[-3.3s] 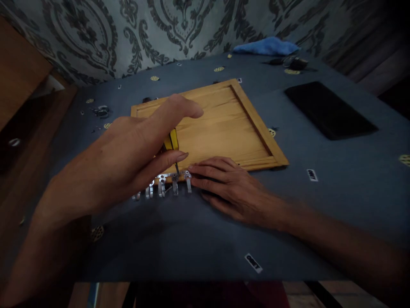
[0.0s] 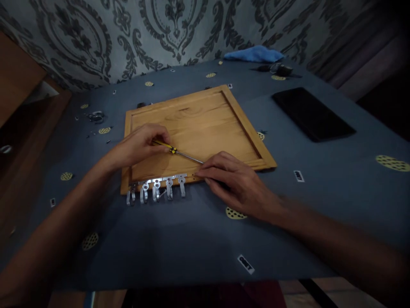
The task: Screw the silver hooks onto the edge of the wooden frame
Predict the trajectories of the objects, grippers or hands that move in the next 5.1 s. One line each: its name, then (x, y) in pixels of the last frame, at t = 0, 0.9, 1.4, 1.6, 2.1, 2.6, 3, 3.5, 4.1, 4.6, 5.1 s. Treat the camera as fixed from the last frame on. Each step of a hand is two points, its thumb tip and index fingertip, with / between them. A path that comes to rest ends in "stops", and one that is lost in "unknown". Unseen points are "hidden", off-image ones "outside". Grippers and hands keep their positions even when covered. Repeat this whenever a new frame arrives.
silver five-hook rack: (156, 187) (173, 187) (173, 188) (173, 189) (173, 187) (172, 187) stops
left hand: (171, 148)/(168, 145) (185, 196)/(189, 159) (183, 195)/(186, 160) (184, 195)/(186, 160) (184, 195)/(186, 160) (184, 196)/(185, 159) (180, 197)/(180, 155) (176, 195)/(183, 158) (167, 202)/(178, 160) (167, 198)/(178, 162) (168, 197)/(178, 161)
right hand: (206, 177)/(193, 178) (203, 184)/(186, 183) (203, 183)/(184, 181) (200, 186)/(183, 183) (197, 196)/(181, 196) (197, 195)/(184, 196) (198, 195)/(184, 196) (198, 192)/(184, 199) (192, 197)/(187, 204) stops

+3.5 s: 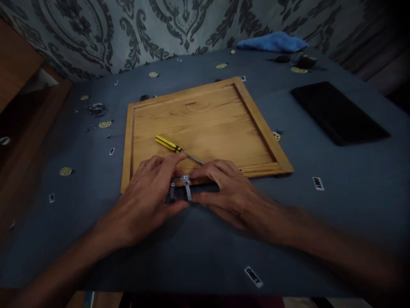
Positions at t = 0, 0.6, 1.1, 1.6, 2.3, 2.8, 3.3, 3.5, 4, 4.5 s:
left hand: (179, 197)/(189, 158) (169, 204)/(183, 160) (170, 200)/(183, 163) (171, 198)/(183, 161) (175, 201)/(190, 162) (176, 200)/(189, 161) (178, 204)/(186, 156) (180, 204)/(187, 158) (184, 200)/(190, 160) (184, 197)/(190, 162)
right hand: (204, 196)/(188, 203) (197, 201)/(191, 208) (198, 201)/(191, 209) (197, 202)/(191, 210) (198, 201)/(190, 210) (199, 200)/(190, 209) (198, 201)/(190, 210) (198, 200)/(191, 209) (199, 200)/(191, 210) (200, 198)/(193, 207)

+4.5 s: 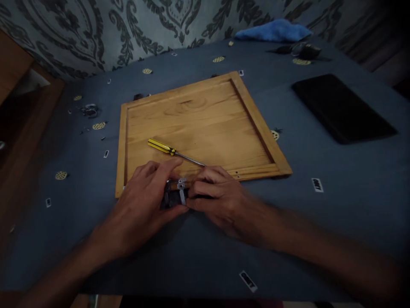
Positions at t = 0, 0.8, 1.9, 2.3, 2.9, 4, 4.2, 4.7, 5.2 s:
silver five-hook rack: (168, 190) (170, 193) (169, 191) (154, 191) stops
left hand: (179, 201)/(184, 166) (180, 200)/(184, 161) (180, 203)/(182, 162) (152, 172)/(149, 148) (74, 129)/(74, 127) (107, 141)/(101, 135) (106, 140)/(101, 136) (101, 138)/(98, 141) (115, 145)/(115, 146)
right hand: (195, 202)/(187, 211) (194, 200)/(181, 200) (194, 201)/(183, 204) (199, 195)/(182, 205) (201, 195)/(180, 206) (202, 196)/(181, 206) (206, 196)/(181, 205) (202, 196)/(183, 204) (201, 197)/(182, 204)

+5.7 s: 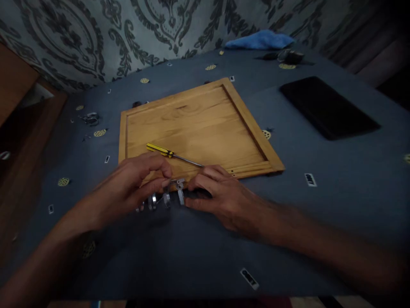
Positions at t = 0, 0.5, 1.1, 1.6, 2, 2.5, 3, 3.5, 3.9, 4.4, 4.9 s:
silver five-hook rack: (157, 196) (157, 196) (157, 196) (157, 196) (157, 196) (157, 196) (166, 190) (167, 192) (169, 192) (172, 188) (171, 188)
small metal screw: (173, 180) (180, 182) (181, 183) (180, 183) (182, 175) (184, 177) hidden hidden hidden hidden hidden
left hand: (169, 178)/(169, 181) (176, 183)/(174, 191) (177, 181)/(174, 192) (176, 181)/(172, 190) (179, 170)/(178, 179) (179, 182)/(182, 172) (179, 203)/(178, 170) (179, 204)/(176, 173) (181, 204)/(175, 179) (181, 203)/(173, 183) (182, 203)/(175, 178)
right hand: (200, 196)/(182, 202) (196, 198)/(182, 203) (194, 199)/(182, 203) (196, 198)/(181, 203) (195, 198)/(182, 203) (196, 199)/(181, 203) (196, 198)/(182, 203) (200, 188)/(185, 191) (182, 175)/(178, 181) (182, 172)/(181, 178) (191, 163)/(190, 169)

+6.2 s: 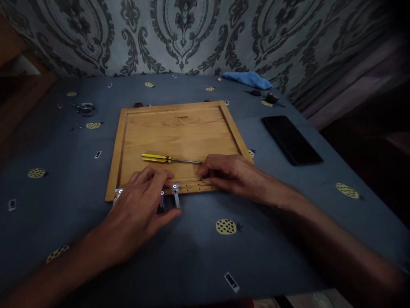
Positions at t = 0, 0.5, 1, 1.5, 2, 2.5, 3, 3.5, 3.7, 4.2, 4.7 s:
silver five-hook rack: (163, 194) (163, 194) (163, 194) (163, 194) (163, 194) (163, 194) (163, 194) (167, 190) stops
small metal screw: (199, 178) (200, 178) (194, 174) (188, 176) (193, 173) (193, 173) (194, 174) (196, 175) (183, 185) (178, 190) (177, 188)
right hand: (204, 178)/(200, 179) (204, 176)/(201, 178) (205, 171)/(201, 174) (188, 176)/(187, 180) (197, 169)/(191, 173) (196, 172)/(194, 176) (203, 171)/(202, 180) (199, 173)/(195, 174) (186, 188)/(184, 183) (178, 190)/(176, 186) (176, 191)/(173, 180)

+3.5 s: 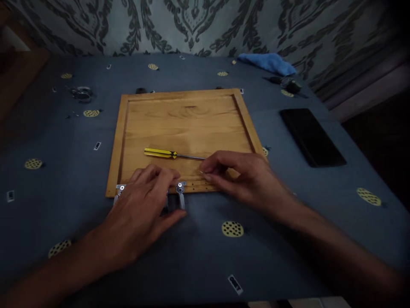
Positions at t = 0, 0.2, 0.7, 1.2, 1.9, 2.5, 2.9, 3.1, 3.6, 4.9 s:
silver five-hook rack: (172, 189) (172, 189) (176, 190) (177, 191) (176, 190) (175, 190) (174, 190) (175, 190) (178, 200) (176, 200)
small metal screw: (203, 174) (189, 184) (183, 189) (181, 186) hidden hidden hidden hidden hidden hidden
left hand: (178, 205)/(179, 182) (179, 206)/(179, 186) (178, 207)/(180, 189) (178, 205)/(182, 185) (177, 205)/(179, 185) (177, 206)/(178, 186) (178, 205)/(178, 185) (178, 206)/(181, 188) (181, 205)/(188, 191) (179, 204)/(184, 194)
right hand: (207, 172)/(202, 173) (192, 188)/(190, 183) (184, 190)/(182, 185) (180, 190)/(178, 178) (199, 202)/(190, 197) (197, 202)/(182, 192) (198, 204)/(182, 198) (198, 204)/(183, 200) (199, 204)/(182, 198) (201, 204)/(179, 197)

